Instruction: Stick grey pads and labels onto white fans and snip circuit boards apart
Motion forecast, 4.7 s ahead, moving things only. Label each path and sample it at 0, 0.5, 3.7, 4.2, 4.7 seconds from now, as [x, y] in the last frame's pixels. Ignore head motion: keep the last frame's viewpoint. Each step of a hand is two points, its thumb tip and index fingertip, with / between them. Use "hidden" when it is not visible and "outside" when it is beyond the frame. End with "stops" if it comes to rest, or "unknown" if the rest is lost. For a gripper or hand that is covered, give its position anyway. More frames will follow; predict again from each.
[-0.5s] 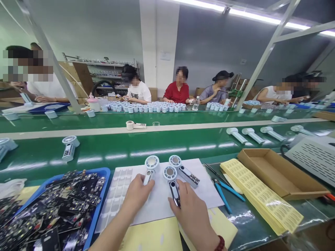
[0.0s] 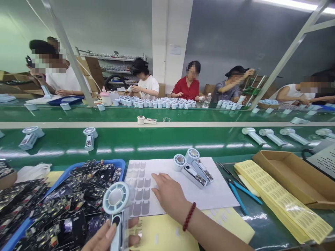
pale blue-white handheld fan: [147, 183] [119, 213] hidden hidden [118, 229]
small white label: hidden hidden [228, 229] [143, 221] [139, 217]
right hand: [156, 189]/[151, 177] [148, 188]/[145, 178] [223, 226]/[223, 233] [145, 222]/[142, 225] [143, 222]/[144, 224]

